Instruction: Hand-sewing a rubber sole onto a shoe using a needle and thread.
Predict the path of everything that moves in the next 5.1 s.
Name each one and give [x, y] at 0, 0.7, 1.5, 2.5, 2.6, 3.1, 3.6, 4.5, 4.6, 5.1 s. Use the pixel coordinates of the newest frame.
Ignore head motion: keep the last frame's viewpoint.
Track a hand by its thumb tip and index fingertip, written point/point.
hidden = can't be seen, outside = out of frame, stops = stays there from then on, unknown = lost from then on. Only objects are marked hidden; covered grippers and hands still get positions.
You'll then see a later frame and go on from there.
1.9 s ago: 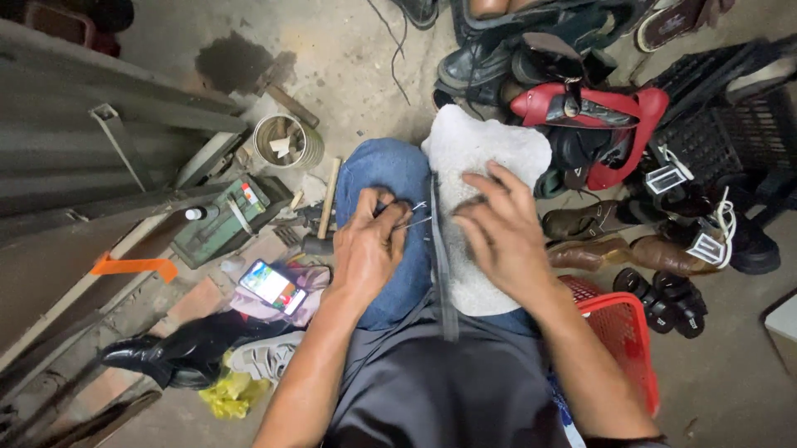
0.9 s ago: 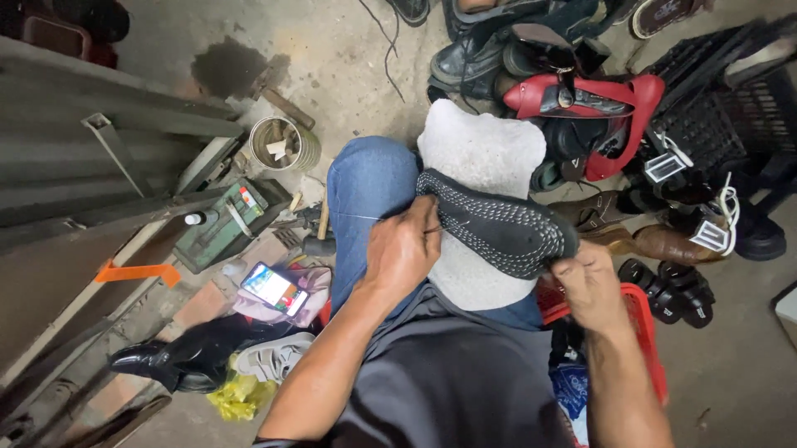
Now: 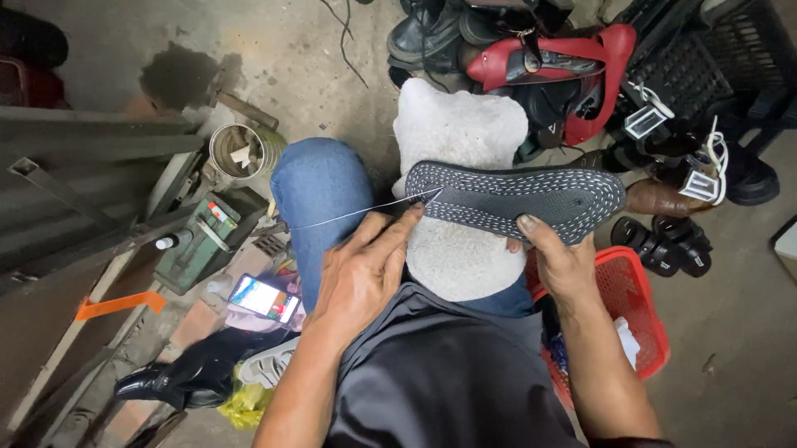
black stitched rubber sole: [516, 202] [512, 211] [391, 245] [406, 271] [406, 271] [420, 267] [413, 261] [426, 244] [444, 244] [467, 243]
sewing awl with metal needle: [426, 203] [426, 204] [367, 219] [378, 216] [379, 217] [375, 232] [348, 243] [390, 244] [391, 251] [412, 227]
white thread: [361, 212] [362, 213] [429, 231] [405, 215] [406, 219] [387, 225] [365, 225] [361, 224] [376, 224] [408, 210]
left hand: [402, 235]/[424, 215] [401, 235]/[427, 217] [344, 220]/[375, 211] [357, 226]/[384, 223] [358, 226]/[385, 222] [396, 236]/[358, 245] [363, 249]/[337, 272] [392, 249]/[377, 273] [382, 231]/[370, 249] [405, 227]/[401, 219]
right hand: [517, 228]/[521, 212] [511, 238]/[512, 222] [474, 275]/[461, 266] [410, 218]/[400, 213] [415, 227]/[405, 219] [429, 234]/[396, 207] [459, 278]/[465, 290] [452, 300]/[449, 270] [481, 290]/[479, 250] [506, 278]/[516, 236]

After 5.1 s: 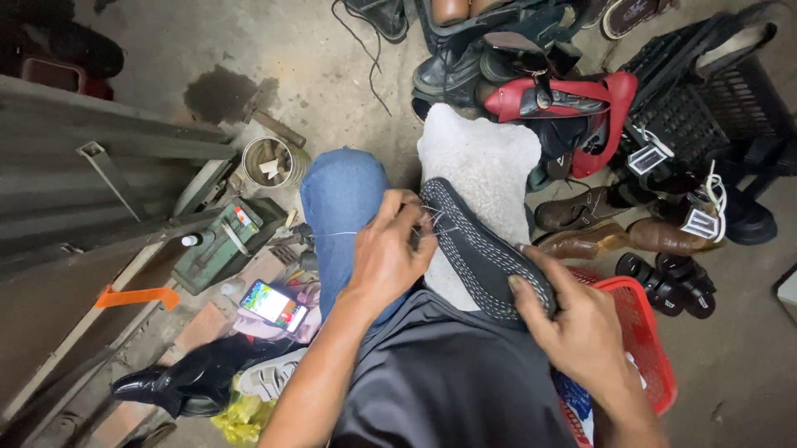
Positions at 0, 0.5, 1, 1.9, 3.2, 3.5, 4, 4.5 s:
black stitched rubber sole: [483, 253] [421, 253] [424, 252] [447, 247] [526, 223] [526, 225] [510, 239] [419, 253]
sewing awl with metal needle: [432, 234] [223, 279] [391, 225] [421, 233] [450, 217] [453, 217] [443, 217] [404, 213]
white thread: [430, 218] [354, 224] [396, 207] [358, 220] [389, 210] [390, 211] [386, 212] [434, 210]
left hand: [425, 234]/[423, 226] [230, 281]/[229, 284] [387, 220]/[389, 210] [413, 218]/[414, 216] [436, 245]/[452, 231] [437, 247]/[454, 231] [417, 243]/[441, 231] [393, 221]/[410, 222]
right hand: [519, 289]/[530, 250] [589, 217]/[586, 200] [428, 215]/[428, 209] [474, 330]/[472, 263] [542, 249]/[548, 233] [543, 251]/[546, 235] [509, 273]/[504, 259] [439, 307]/[431, 224]

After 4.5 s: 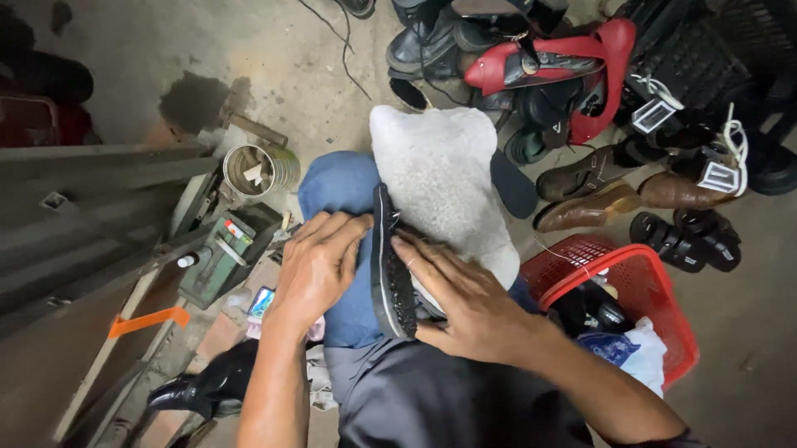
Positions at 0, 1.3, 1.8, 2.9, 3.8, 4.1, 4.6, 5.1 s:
black stitched rubber sole: [390, 261] [392, 263] [399, 251] [421, 233] [447, 224] [441, 224] [460, 223] [467, 223]
sewing awl with metal needle: [371, 220] [371, 223] [362, 229] [364, 225] [393, 219] [390, 229] [386, 213] [421, 217]
white thread: [397, 215] [398, 221] [410, 216] [373, 216] [323, 231] [343, 228] [382, 204] [320, 232]
left hand: [360, 231]/[380, 228] [365, 226]/[375, 226] [381, 235]/[347, 240] [361, 238]/[366, 225] [391, 222]/[390, 215] [390, 247]/[395, 252] [381, 211]/[366, 201] [401, 212]/[404, 211]
right hand: [417, 313]/[392, 234] [406, 227]/[392, 213] [438, 228]/[420, 193] [440, 271]/[434, 218] [461, 252]/[457, 242] [460, 250]/[457, 247] [472, 245]/[467, 238] [472, 245]/[473, 240]

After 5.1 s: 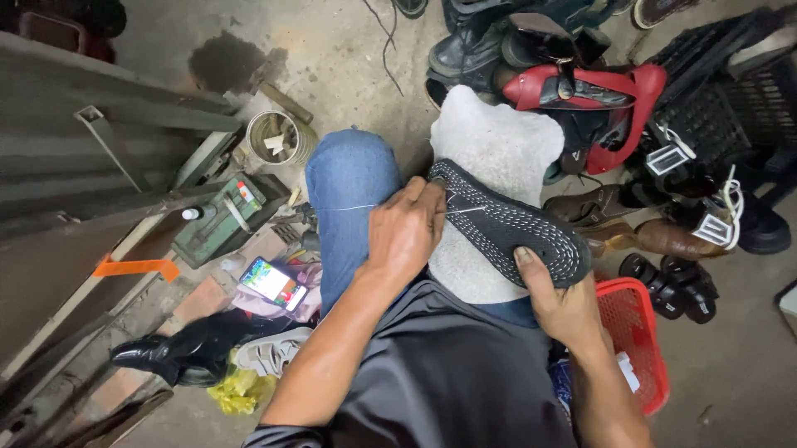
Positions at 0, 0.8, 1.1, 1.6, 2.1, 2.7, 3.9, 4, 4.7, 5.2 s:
black stitched rubber sole: [508, 225] [443, 233] [449, 224] [448, 229] [479, 223] [478, 225] [545, 233] [546, 233] [523, 249] [419, 258]
sewing awl with metal needle: [456, 213] hidden hidden [418, 234] [430, 235] [431, 238] [474, 215] [475, 216] [460, 219] [402, 222]
white thread: [352, 208] [362, 214] [382, 196] [342, 214] [357, 215] [355, 219] [403, 214] [404, 215] [435, 215] [429, 244]
left hand: [437, 205]/[440, 204] [199, 287]/[189, 275] [340, 226]/[341, 194] [402, 236]/[408, 206] [419, 230]/[422, 203] [422, 227]/[433, 209] [446, 246]/[473, 230] [446, 246]/[473, 230] [425, 241]/[457, 233] [378, 228]/[409, 221]
right hand: [512, 247]/[509, 244] [616, 183]/[620, 203] [441, 209]/[442, 171] [525, 283]/[490, 219] [527, 290]/[529, 291] [528, 282]/[524, 264] [569, 254]/[584, 238] [568, 254]/[585, 239] [518, 282]/[520, 265] [431, 350]/[442, 242]

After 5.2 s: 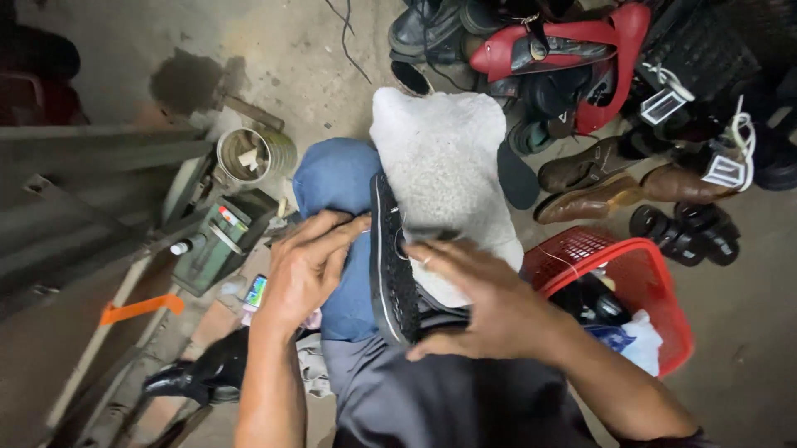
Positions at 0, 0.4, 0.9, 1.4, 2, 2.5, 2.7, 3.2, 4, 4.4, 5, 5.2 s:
black stitched rubber sole: [392, 259] [385, 267] [391, 266] [399, 250] [382, 247] [433, 223] [446, 216] [466, 212] [390, 233] [406, 224] [450, 210] [459, 206]
sewing awl with metal needle: [369, 225] [365, 226] [371, 229] [364, 223] [338, 243] [375, 224] [384, 231] [404, 207] [386, 206] [377, 205] [394, 220] [398, 222]
white thread: [401, 243] [397, 218] [400, 222] [402, 207] [348, 228] [382, 211] [360, 235] [393, 188] [348, 211] [383, 197] [324, 221] [328, 219]
left hand: [345, 236]/[376, 224] [345, 237]/[369, 224] [349, 233]/[375, 227] [376, 229]/[364, 212] [357, 250]/[330, 255] [377, 242]/[377, 247] [390, 246]/[382, 274] [395, 212]/[395, 206] [258, 261]/[259, 253] [371, 220]/[372, 209] [395, 225]/[402, 207] [398, 224]/[406, 208]
right hand: [413, 354]/[406, 244] [414, 227]/[411, 209] [411, 228]/[396, 220] [435, 229]/[411, 195] [482, 268]/[460, 277] [439, 259]/[444, 197] [456, 238]/[466, 232] [488, 232]/[500, 251] [450, 202]/[444, 169] [470, 200]/[476, 238] [483, 268]/[483, 250] [504, 275]/[505, 255]

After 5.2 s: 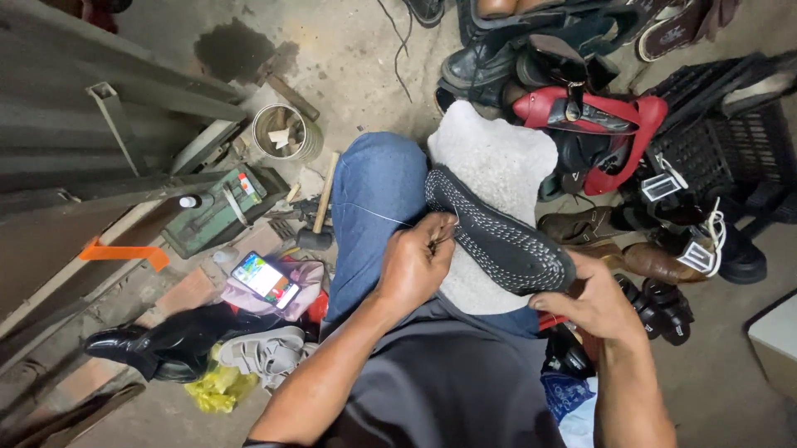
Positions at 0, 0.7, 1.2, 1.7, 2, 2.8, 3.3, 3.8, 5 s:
black stitched rubber sole: [498, 234] [538, 222] [545, 230] [547, 231] [536, 247] [454, 249] [458, 258] [440, 261] [526, 235]
sewing awl with metal needle: [446, 234] [453, 212] [491, 221] [492, 222] [478, 225] [427, 219] [434, 224] [356, 229] [401, 258]
white thread: [379, 215] [382, 220] [418, 217] [420, 218] [456, 222] [469, 217] [458, 218] [406, 224] [455, 219]
left hand: [447, 236]/[456, 223] [434, 240]/[446, 217] [470, 248]/[486, 234] [466, 248]/[488, 236] [450, 246]/[477, 236] [416, 218]/[434, 217] [439, 225]/[437, 232] [383, 245]/[339, 249] [419, 259]/[426, 256]
right hand: [529, 308]/[533, 290] [556, 244]/[563, 244] [552, 260]/[561, 243] [550, 264]/[560, 249] [533, 274]/[534, 260] [491, 232]/[494, 213] [475, 230]/[457, 212] [490, 254]/[491, 222] [530, 267]/[523, 275]

